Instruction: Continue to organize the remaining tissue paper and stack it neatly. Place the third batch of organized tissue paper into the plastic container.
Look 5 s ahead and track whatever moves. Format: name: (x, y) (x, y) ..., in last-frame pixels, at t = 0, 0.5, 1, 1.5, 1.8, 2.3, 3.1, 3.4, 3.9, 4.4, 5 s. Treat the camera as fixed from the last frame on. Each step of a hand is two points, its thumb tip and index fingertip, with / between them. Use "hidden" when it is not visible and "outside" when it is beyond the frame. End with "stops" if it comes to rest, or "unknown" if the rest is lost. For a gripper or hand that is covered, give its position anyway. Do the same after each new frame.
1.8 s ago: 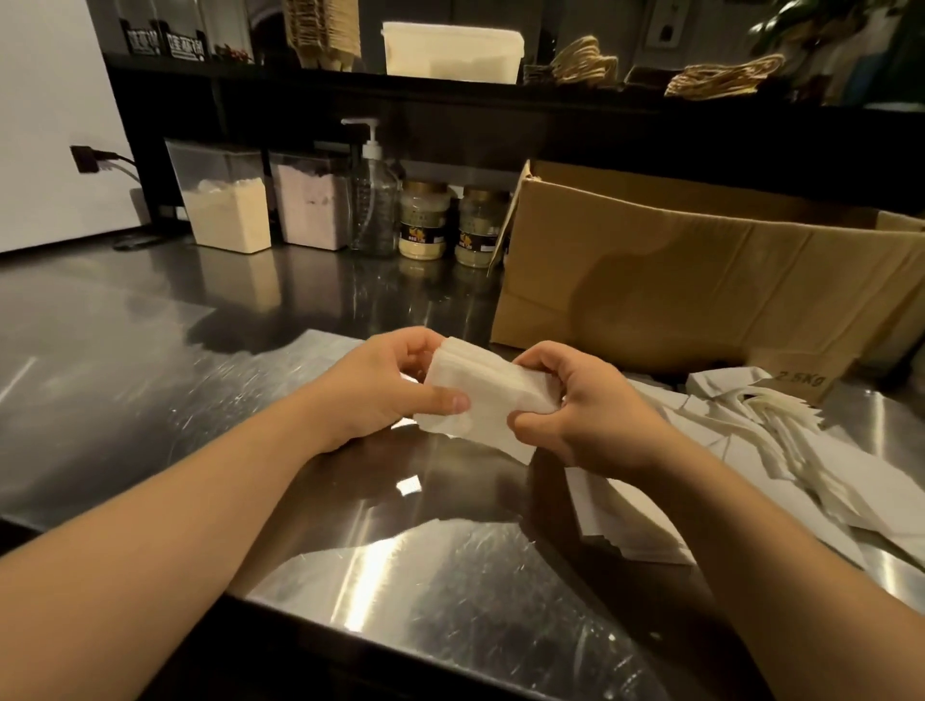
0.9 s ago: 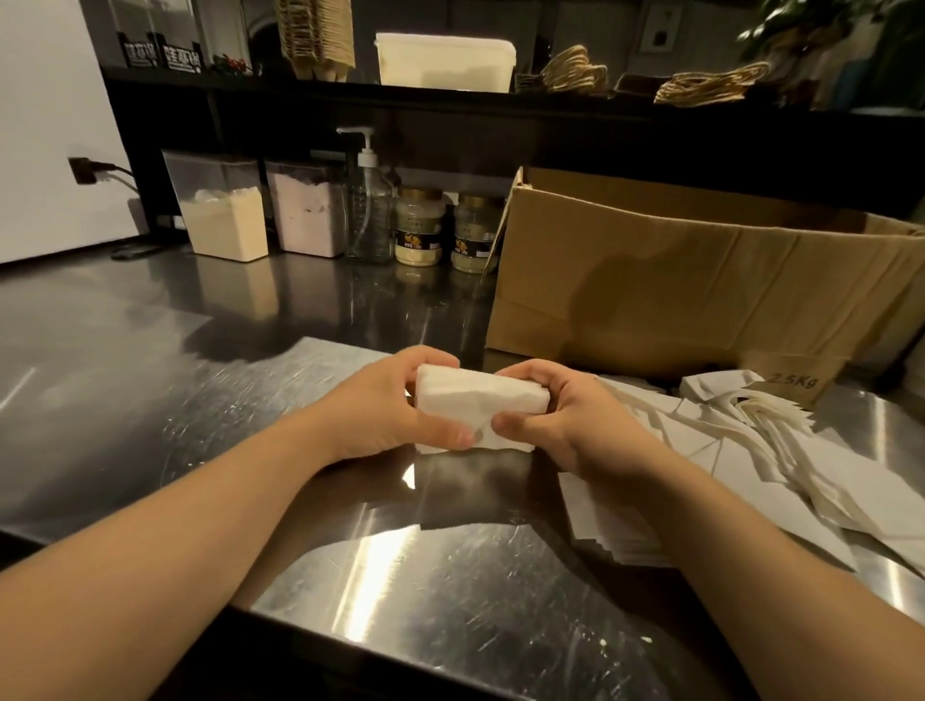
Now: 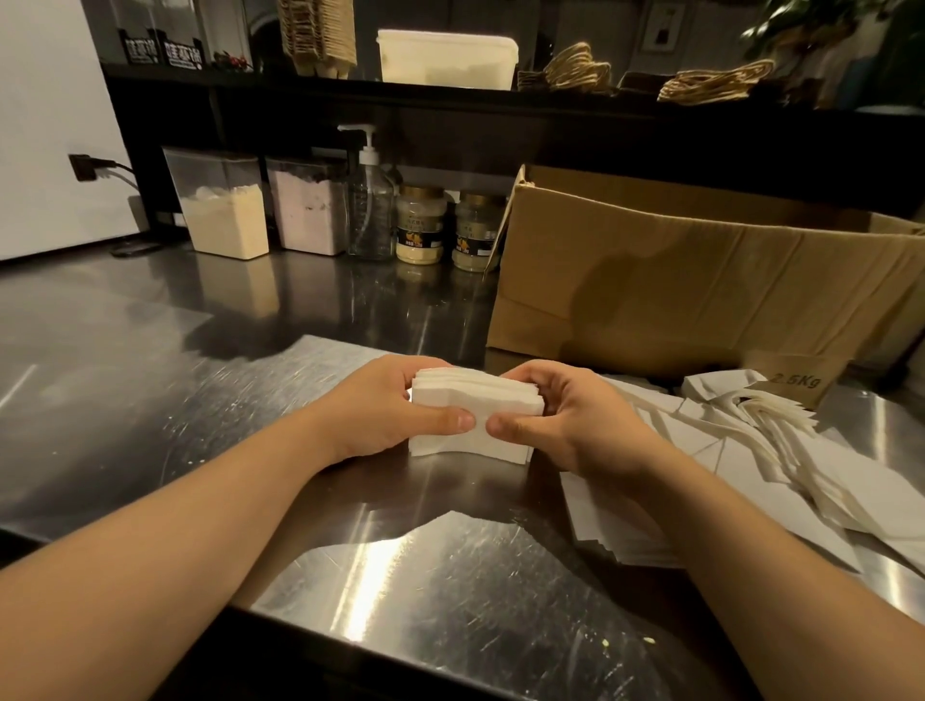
thick stack of white tissues: (476, 413) (476, 417) (478, 411) (490, 331) (453, 211) outside outside outside (420, 34) (419, 44) (430, 68)
left hand: (476, 421)/(478, 383) (467, 427)/(473, 397) (466, 417)/(472, 381) (473, 366)/(482, 334) (447, 248)/(455, 224) (410, 8)/outside outside outside (410, 25)/(396, 22) (412, 19)/(412, 8) (420, 55)/(428, 61)
right hand: (487, 429)/(491, 394) (486, 441)/(486, 399) (486, 437)/(491, 395) (481, 307)/(502, 272) (443, 172)/(450, 154) outside outside outside (420, 22)/(424, 35) (416, 44)/(425, 58) (440, 56)/(433, 66)

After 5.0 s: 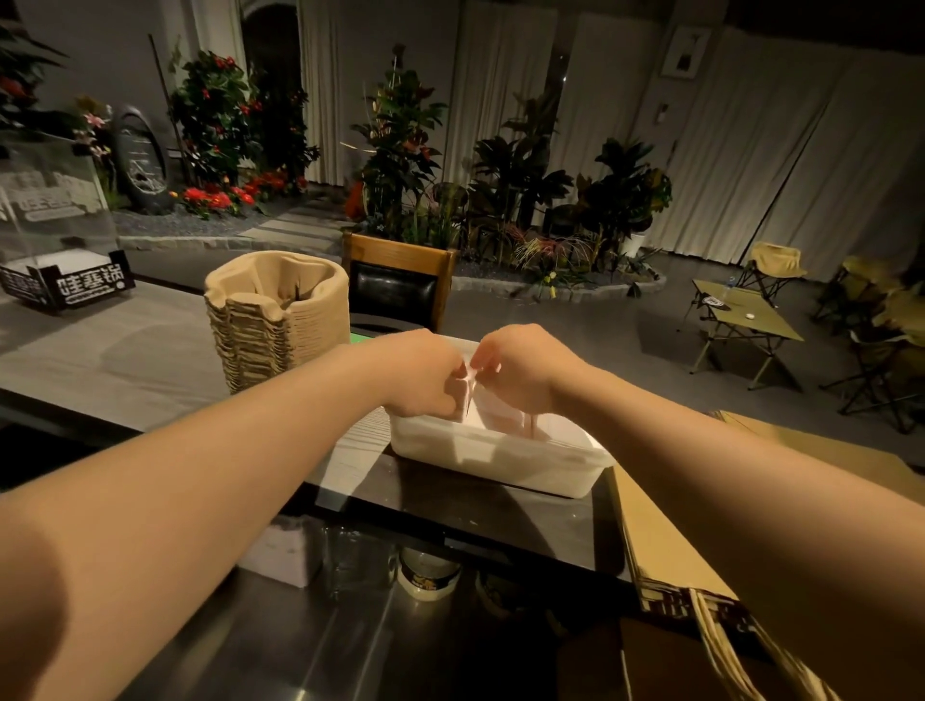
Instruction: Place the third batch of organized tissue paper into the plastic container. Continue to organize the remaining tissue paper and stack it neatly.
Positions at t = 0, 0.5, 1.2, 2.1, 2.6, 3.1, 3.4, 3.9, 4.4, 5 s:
left hand: (457, 407)/(465, 380) (465, 374)/(472, 357) (520, 379)/(531, 357) unknown
right hand: (485, 374)/(471, 373) (503, 362)/(496, 366) (571, 377)/(559, 366) unknown

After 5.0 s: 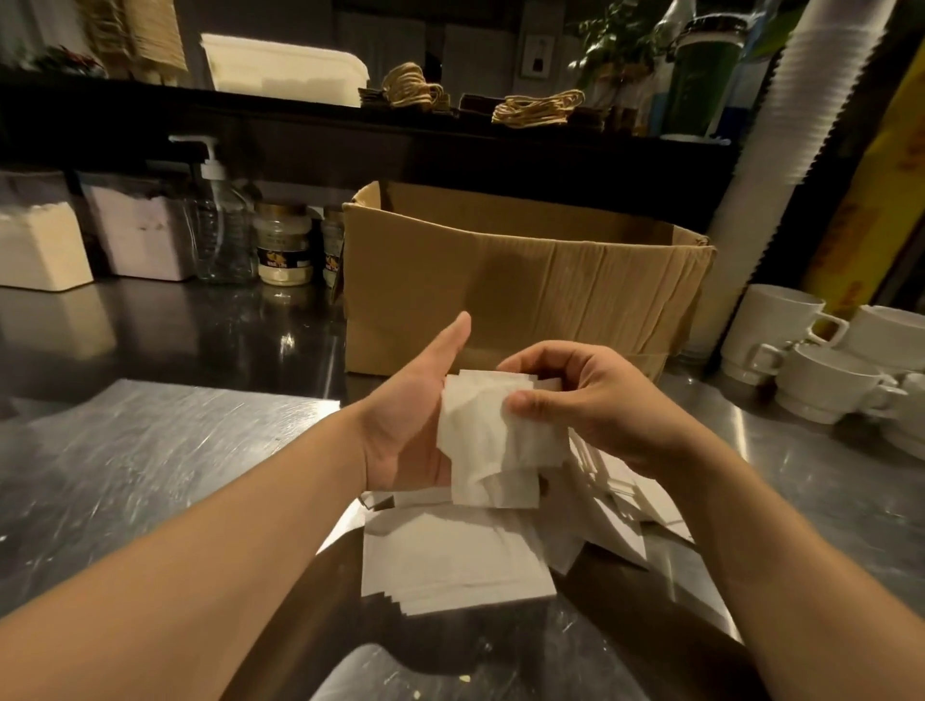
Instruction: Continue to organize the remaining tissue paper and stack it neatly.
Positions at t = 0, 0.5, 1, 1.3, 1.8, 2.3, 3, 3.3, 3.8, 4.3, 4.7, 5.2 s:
small bundle of white tissues: (491, 435) (483, 390) (481, 408) (499, 434) (498, 443) (478, 409) (451, 382) (430, 381) (424, 379) (433, 376) (472, 386) (478, 401)
left hand: (468, 317)/(534, 391) (488, 357)/(508, 353) (456, 351)/(506, 370) (473, 352)/(524, 390) (489, 332)/(545, 386) (486, 349)/(534, 380) (444, 325)/(481, 350) (398, 310)/(448, 342) (396, 306)/(446, 345) (416, 316)/(464, 347) (426, 326)/(495, 345) (451, 331)/(506, 352)
right hand: (511, 400)/(501, 379) (521, 363)/(525, 359) (558, 339)/(537, 334) (514, 382)/(507, 374) (494, 379)/(498, 368) (511, 357)/(520, 339) (435, 418)/(456, 390) (448, 446)/(460, 437) (438, 539)/(441, 507) (468, 456)/(462, 444) (496, 365)/(491, 373) (501, 361)/(502, 377)

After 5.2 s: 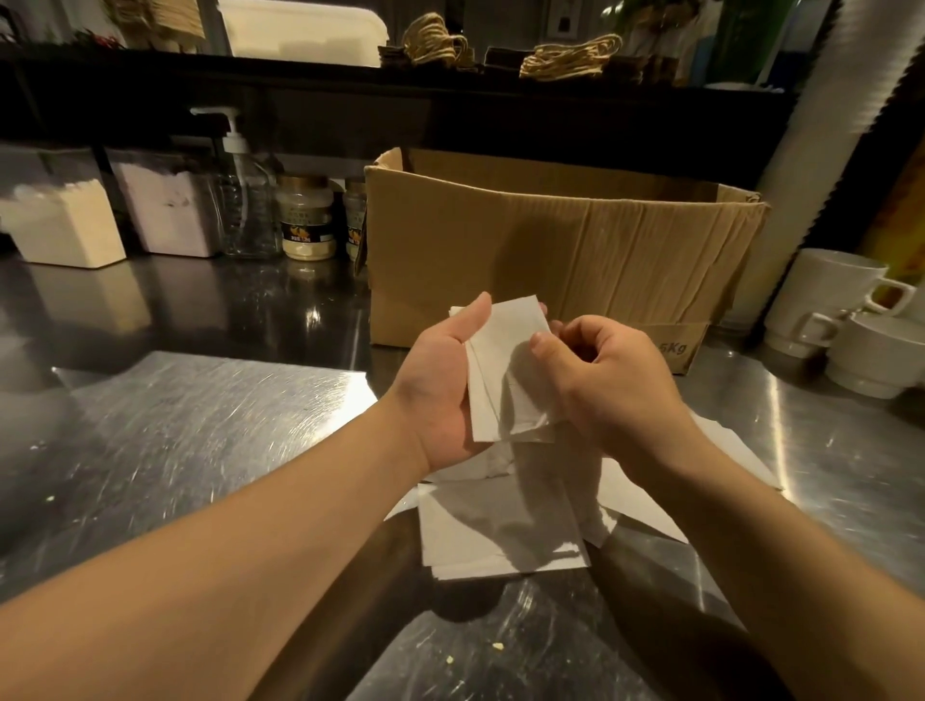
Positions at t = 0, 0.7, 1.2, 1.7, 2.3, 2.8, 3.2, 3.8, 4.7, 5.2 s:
small bundle of white tissues: (507, 370) (514, 373) (511, 379) (518, 378) (502, 388) (501, 408) (510, 404) (507, 407) (450, 334) (439, 325)
left hand: (479, 298)/(537, 320) (493, 304)/(535, 332) (505, 320)/(542, 326) (512, 302)/(558, 336) (515, 311)/(564, 340) (532, 360)/(565, 363) (529, 391)/(570, 378) (537, 365)/(570, 367) (443, 272)/(485, 287) (432, 268)/(475, 280)
right hand: (532, 328)/(533, 346) (546, 325)/(547, 357) (532, 341)/(538, 365) (539, 338)/(539, 353) (484, 459)/(501, 289) (475, 453)/(496, 287) (539, 350)/(532, 345) (528, 356)/(528, 298) (479, 416)/(485, 399) (450, 447)/(475, 421)

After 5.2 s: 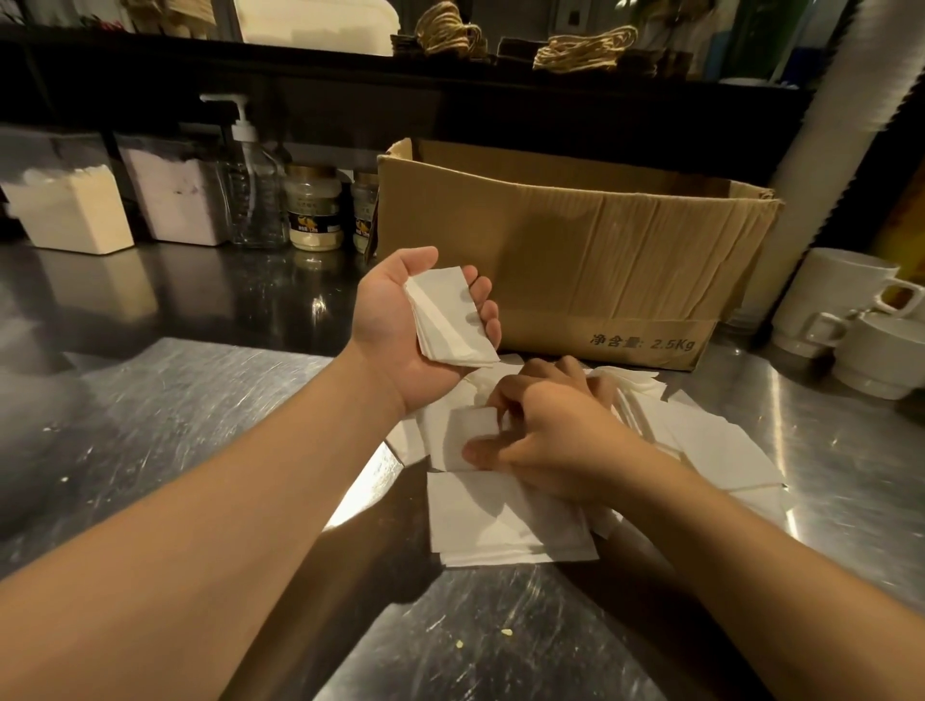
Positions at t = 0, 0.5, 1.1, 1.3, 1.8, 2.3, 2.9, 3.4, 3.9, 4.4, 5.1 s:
small bundle of white tissues: (449, 317) (472, 337) (511, 401) (502, 389) (465, 347) (467, 351) (469, 350) (498, 370) (516, 377) (508, 385) (492, 348)
left hand: (444, 258)/(486, 272) (498, 284)/(532, 311) (557, 350)/(574, 357) (542, 335)/(568, 353) (475, 289)/(499, 308) (481, 292)/(503, 311) (483, 291)/(511, 312) (516, 298)/(556, 334) (537, 299)/(578, 338) (540, 332)/(573, 346) (511, 294)/(524, 300)
right hand: (459, 437)/(484, 413) (547, 347)/(531, 334) (541, 348)/(539, 303) (550, 330)/(558, 300) (502, 504)/(492, 455) (465, 523)/(440, 463) (493, 440)/(487, 421) (548, 330)/(542, 339) (552, 329)/(547, 333) (478, 444)/(520, 268) (481, 375)/(524, 349)

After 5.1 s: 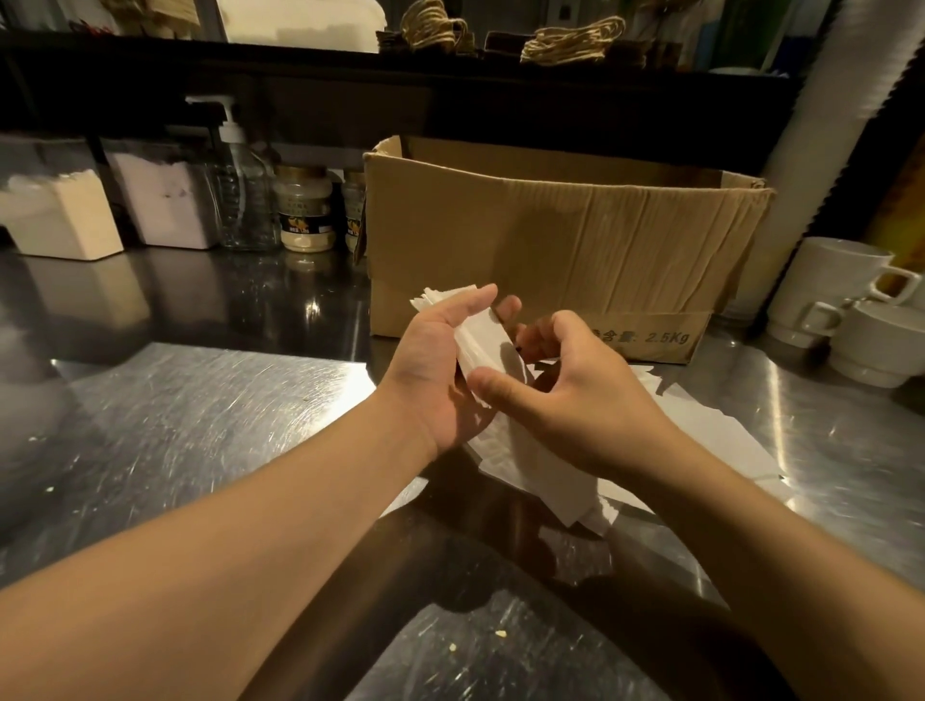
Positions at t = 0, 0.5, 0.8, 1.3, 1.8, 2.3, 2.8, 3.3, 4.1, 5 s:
small bundle of white tissues: (483, 345) (494, 379) (500, 401) (503, 401) (509, 398) (481, 363) (436, 309) (439, 320) (470, 346) (487, 381)
left hand: (500, 290)/(514, 296) (529, 370)/(562, 349) (534, 389)/(566, 366) (542, 390)/(571, 367) (540, 349)/(576, 356) (515, 318)/(547, 330) (448, 256)/(481, 265) (454, 267)/(481, 275) (487, 286)/(512, 306) (492, 277)/(541, 335)
right hand: (471, 373)/(515, 346) (530, 330)/(528, 302) (517, 343)/(521, 317) (527, 336)/(531, 326) (487, 471)/(498, 268) (498, 364)/(525, 263) (433, 437)/(430, 402) (447, 458)/(404, 422) (518, 342)/(509, 336) (490, 365)/(515, 324)

